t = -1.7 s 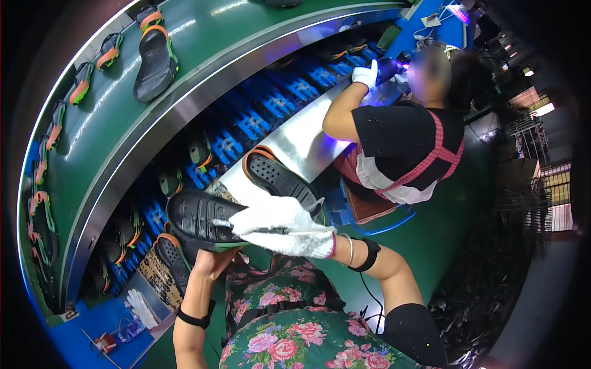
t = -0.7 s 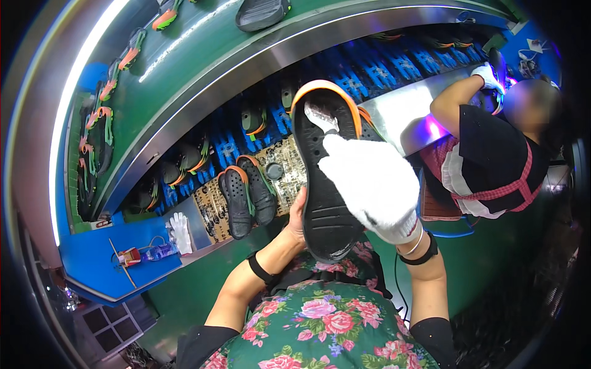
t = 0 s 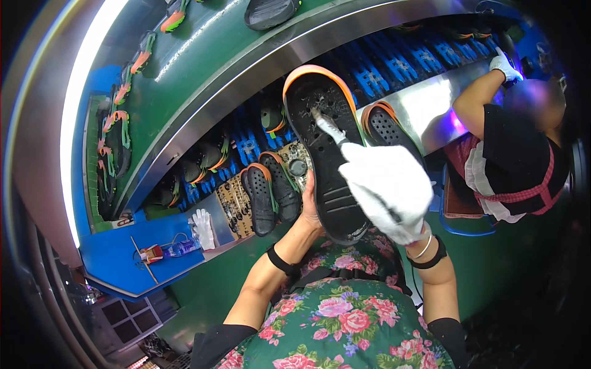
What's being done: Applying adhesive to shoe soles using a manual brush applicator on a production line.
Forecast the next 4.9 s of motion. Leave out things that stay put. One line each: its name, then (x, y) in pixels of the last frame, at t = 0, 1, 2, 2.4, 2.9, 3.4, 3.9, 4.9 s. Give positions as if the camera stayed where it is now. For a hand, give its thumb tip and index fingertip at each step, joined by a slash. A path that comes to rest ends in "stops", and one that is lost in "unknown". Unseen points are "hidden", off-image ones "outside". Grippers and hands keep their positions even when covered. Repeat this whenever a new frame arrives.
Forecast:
adhesive brush applicator with tube: (340, 138) (335, 168) (346, 195) (341, 218) (341, 213) (333, 238) (348, 176) (353, 184)
black sole with orange-green trim: (328, 152) (293, 130) (314, 134) (324, 142) (344, 146) (337, 134) (327, 171) hidden
left hand: (301, 167)/(342, 156) (267, 143)/(322, 107) (269, 142)/(339, 117) (273, 136)/(353, 126) (299, 127)/(338, 127) (299, 128)/(344, 128) (295, 173)/(330, 164) (180, 123)/(190, 103)
right hand: (358, 183)/(348, 169) (351, 200)/(343, 186) (355, 228)/(354, 222) (357, 231)/(357, 227) (359, 242)/(349, 236) (354, 240)/(351, 234) (356, 198)/(348, 192) (359, 187)/(356, 178)

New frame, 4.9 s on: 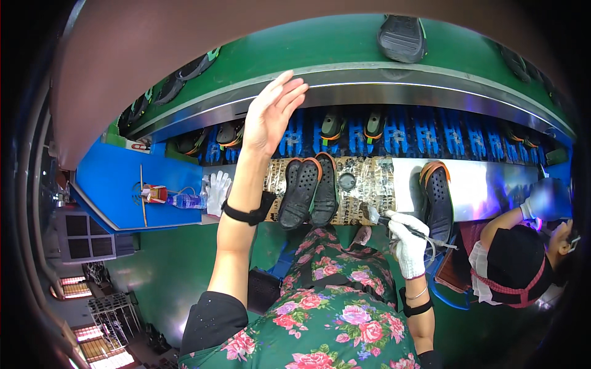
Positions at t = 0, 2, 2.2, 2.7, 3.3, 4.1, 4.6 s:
adhesive brush applicator with tube: (388, 221) (425, 240) (422, 232) (415, 223) (458, 184) (441, 191) (413, 217)
black sole with orange-green trim: (402, 39) (345, 204) (369, 235) (389, 230) (412, 219) (410, 204) (402, 197)
left hand: (272, 85)/(286, 71) (312, 118)/(327, 120) (375, 158)/(385, 170) (355, 194)/(402, 225) (363, 193)/(420, 204) (396, 202)/(422, 205) (376, 194)/(406, 197)
right hand: (393, 226)/(394, 217) (433, 252)/(438, 233) (427, 247)/(430, 228) (420, 240)/(422, 223) (449, 215)/(454, 207) (430, 235)/(440, 214) (408, 249)/(411, 236)

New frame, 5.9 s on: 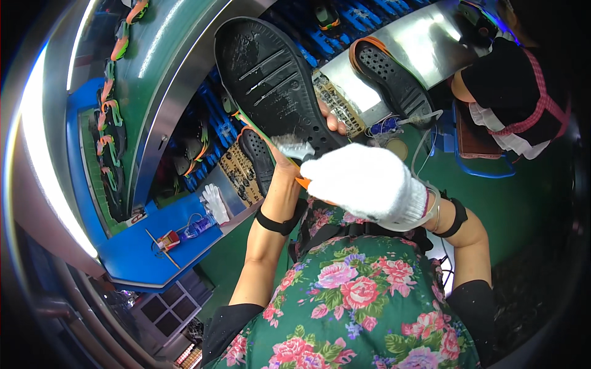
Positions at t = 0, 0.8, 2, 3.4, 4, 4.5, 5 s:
adhesive brush applicator with tube: (309, 157) (316, 166) (320, 172) (342, 167) (352, 163) stops
black sole with orange-green trim: (279, 100) (259, 98) (254, 88) (287, 78) (300, 77) (303, 73) (312, 75)
left hand: (239, 120)/(320, 107) (218, 119)/(294, 93) (248, 107)/(293, 83) (288, 95)/(324, 84) (305, 92)/(342, 83) (312, 91)/(345, 83) (299, 84)/(342, 78)
right hand: (332, 195)/(313, 178) (344, 192)/(329, 183) (343, 207)/(326, 200) (361, 199)/(351, 193) (374, 192)/(365, 184) (377, 190)/(369, 181) (367, 193)/(361, 185)

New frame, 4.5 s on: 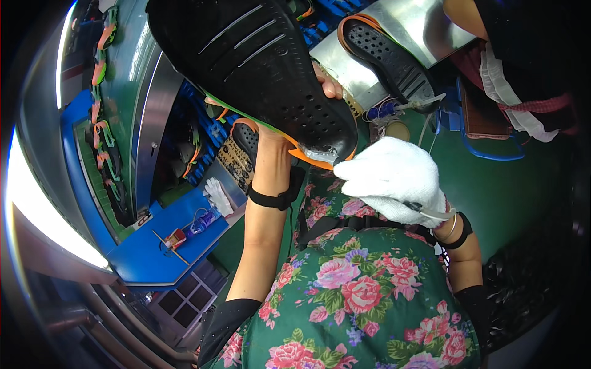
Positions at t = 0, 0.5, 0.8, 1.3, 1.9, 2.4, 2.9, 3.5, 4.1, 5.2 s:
adhesive brush applicator with tube: (334, 161) (327, 164) (344, 149) (329, 173) (331, 159) (350, 112) (355, 127) (327, 52) (300, 106) (294, 153)
black sole with orange-green trim: (260, 72) (273, 71) (276, 73) (299, 76) (353, 78) (326, 104) (316, 96) (335, 106) (325, 98) (265, 65)
left hand: (273, 91)/(313, 75) (260, 84)/(310, 69) (255, 82)/(310, 66) (221, 73)/(323, 39) (290, 52)/(347, 64) (311, 104)/(334, 100) (259, 116)/(300, 90) (296, 120)/(345, 93) (291, 118)/(333, 94) (244, 88)/(309, 39)
right hand: (363, 194)/(349, 189) (349, 200)/(338, 196) (364, 179)/(355, 170) (356, 198)/(343, 193) (361, 187)/(339, 186) (359, 134)/(350, 124) (370, 158)/(367, 141) (362, 122)/(333, 106) (341, 148)/(315, 133) (332, 169)/(319, 161)

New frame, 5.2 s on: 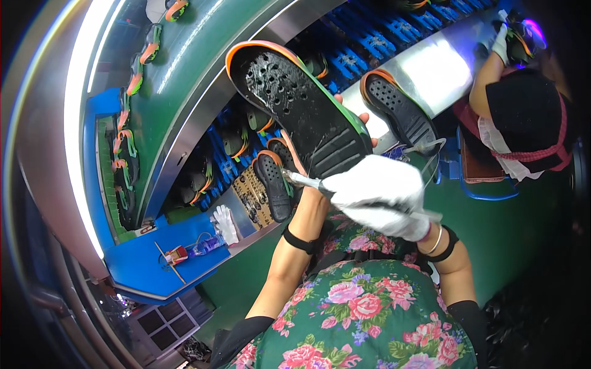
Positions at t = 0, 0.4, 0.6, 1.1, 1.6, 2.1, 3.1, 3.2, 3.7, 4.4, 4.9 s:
adhesive brush applicator with tube: (320, 184) (332, 189) (333, 199) (343, 180) (338, 193) (331, 222) (365, 136) (365, 138) (364, 157) (383, 150) (345, 136)
black sole with orange-green trim: (300, 113) (298, 115) (299, 120) (315, 117) (342, 124) (358, 122) (212, 156) (157, 152) hidden hidden hidden
black sole with orange-green trim: outside outside outside outside outside outside outside outside outside outside (277, 182)
left hand: (279, 128)/(337, 96) (272, 128)/(329, 93) (268, 130)/(326, 91) (268, 134)/(341, 102) (289, 117)/(352, 111) (314, 120)/(341, 114) (188, 202)/(239, 135) (132, 193)/(155, 128) (163, 91)/(179, 69) (223, 15)/(210, 21) (216, 131)/(238, 132)
right hand: (347, 199)/(340, 191) (358, 207)/(348, 200) (357, 221)/(347, 215) (363, 207)/(357, 203) (360, 220)/(346, 215) (360, 236)/(345, 234) (382, 150)/(380, 143) (381, 144)/(379, 134) (376, 158)/(372, 148) (386, 152)/(384, 144) (368, 144)/(357, 125)

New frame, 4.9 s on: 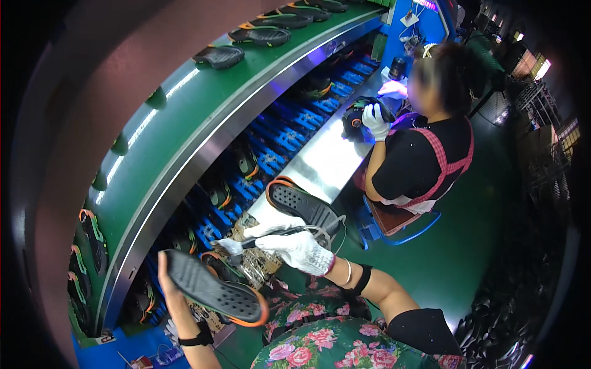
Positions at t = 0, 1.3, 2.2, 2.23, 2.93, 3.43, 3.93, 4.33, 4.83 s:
adhesive brush applicator with tube: (248, 244) (227, 225) (224, 261) (226, 253) (238, 258) (251, 267) (255, 276) (263, 274) (267, 282)
black sole with orange-green trim: (214, 288) (242, 259) hidden hidden (229, 247) (224, 239) stops
left hand: (160, 252)/(176, 252) (222, 266)/(258, 237) unknown
right hand: (264, 245)/(254, 235) (253, 255)/(234, 243) (251, 273)/(237, 263) (253, 270)/(241, 259) (263, 272)/(247, 266) (270, 287)/(256, 283) (279, 290)/(267, 281) (285, 288)/(278, 282) (288, 295)/(279, 289)

